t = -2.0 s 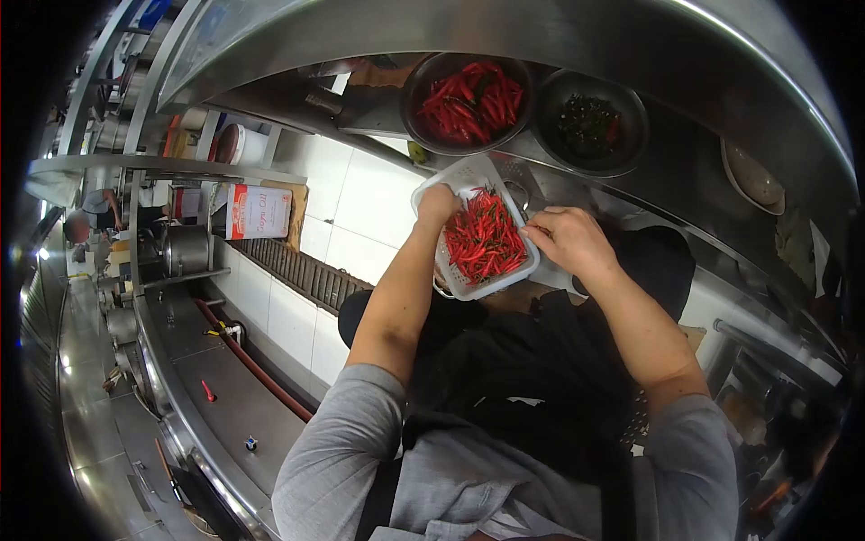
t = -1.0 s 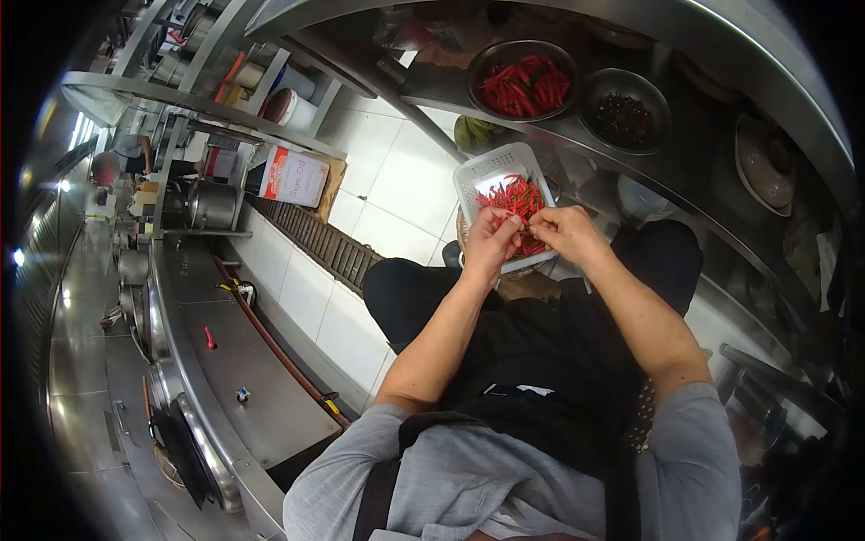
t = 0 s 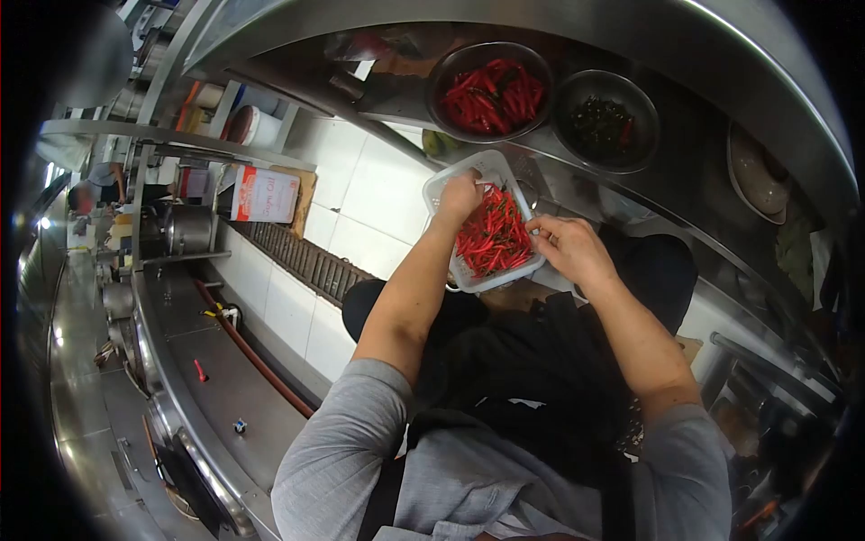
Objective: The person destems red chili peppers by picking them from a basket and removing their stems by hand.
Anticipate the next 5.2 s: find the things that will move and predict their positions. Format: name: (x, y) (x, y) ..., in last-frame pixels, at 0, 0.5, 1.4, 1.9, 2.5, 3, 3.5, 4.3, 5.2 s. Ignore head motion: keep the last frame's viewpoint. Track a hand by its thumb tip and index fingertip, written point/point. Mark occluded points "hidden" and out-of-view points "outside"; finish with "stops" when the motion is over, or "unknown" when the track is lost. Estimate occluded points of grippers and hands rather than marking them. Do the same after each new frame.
handful of red chili peppers: hidden hidden (493, 238) (488, 232) (465, 263) hidden hidden (492, 237) (512, 237)
left hand: (482, 181)/(478, 171) (480, 184)/(478, 182) (502, 246)/(497, 235) (502, 225)/(501, 218) (465, 230)/(473, 234) (479, 190)/(476, 184) (481, 192)/(478, 186) (487, 240)/(485, 225) (507, 247)/(505, 234)
right hand: (539, 236)/(532, 225) (536, 223)/(527, 217) (516, 238)/(520, 237) (521, 234)/(525, 229) (509, 258)/(503, 251) (642, 155)/(644, 140) (540, 213)/(541, 208) (508, 240)/(510, 234) (536, 233)/(529, 224)

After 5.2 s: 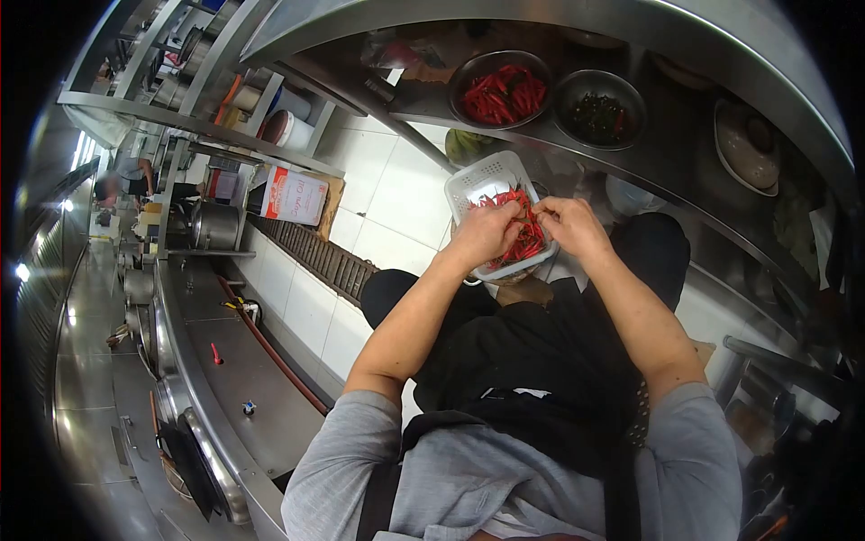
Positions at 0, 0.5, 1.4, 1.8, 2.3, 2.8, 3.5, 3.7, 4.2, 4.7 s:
handful of red chili peppers: (522, 215) (525, 221) hidden hidden (499, 236) hidden hidden hidden hidden hidden
single red chili pepper: hidden hidden hidden hidden hidden hidden hidden hidden (503, 200) (589, 110)
left hand: (518, 224)/(516, 212) (518, 220)/(515, 212) (512, 222)/(510, 224) (519, 222)/(517, 224) (507, 212)/(505, 214) (479, 64)/(472, 55) (507, 207)/(504, 201) (507, 205)/(503, 199) (500, 202)/(496, 199) (556, 102)/(551, 92)
right hand: (543, 210)/(537, 204) (531, 216)/(534, 225) (607, 93)/(608, 79) (621, 124)/(625, 125) (684, 171)/(687, 158) (690, 230)/(693, 228) (608, 220)/(613, 216) stops

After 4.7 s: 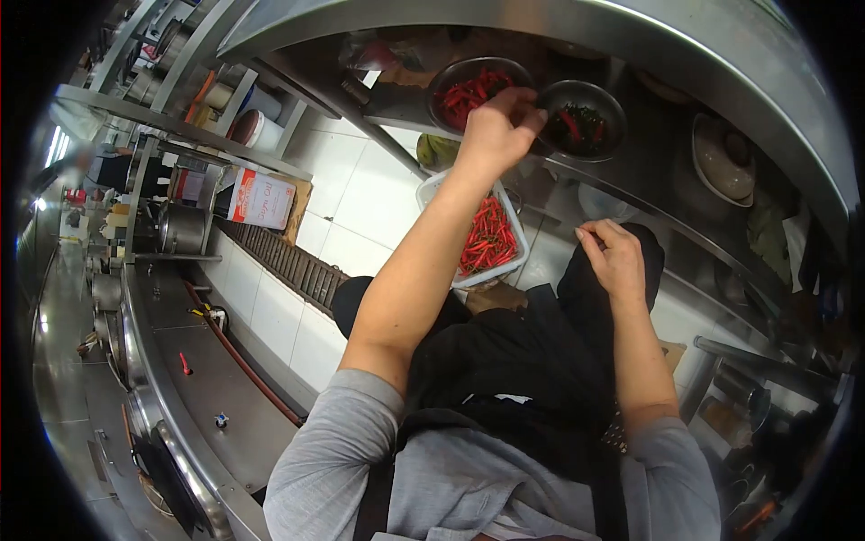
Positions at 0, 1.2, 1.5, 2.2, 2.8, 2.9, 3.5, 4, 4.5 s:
left hand: (542, 113)/(535, 102) (503, 56)/(494, 47) (508, 50)/(497, 39) (489, 213)/(497, 198) (479, 207)/(489, 189) (481, 204)/(489, 185) (438, 189)/(444, 167) (355, 256)/(356, 259) (419, 232)/(414, 236)
right hand: (582, 229)/(586, 228) (618, 241)/(624, 241) (612, 236)/(617, 233) unknown

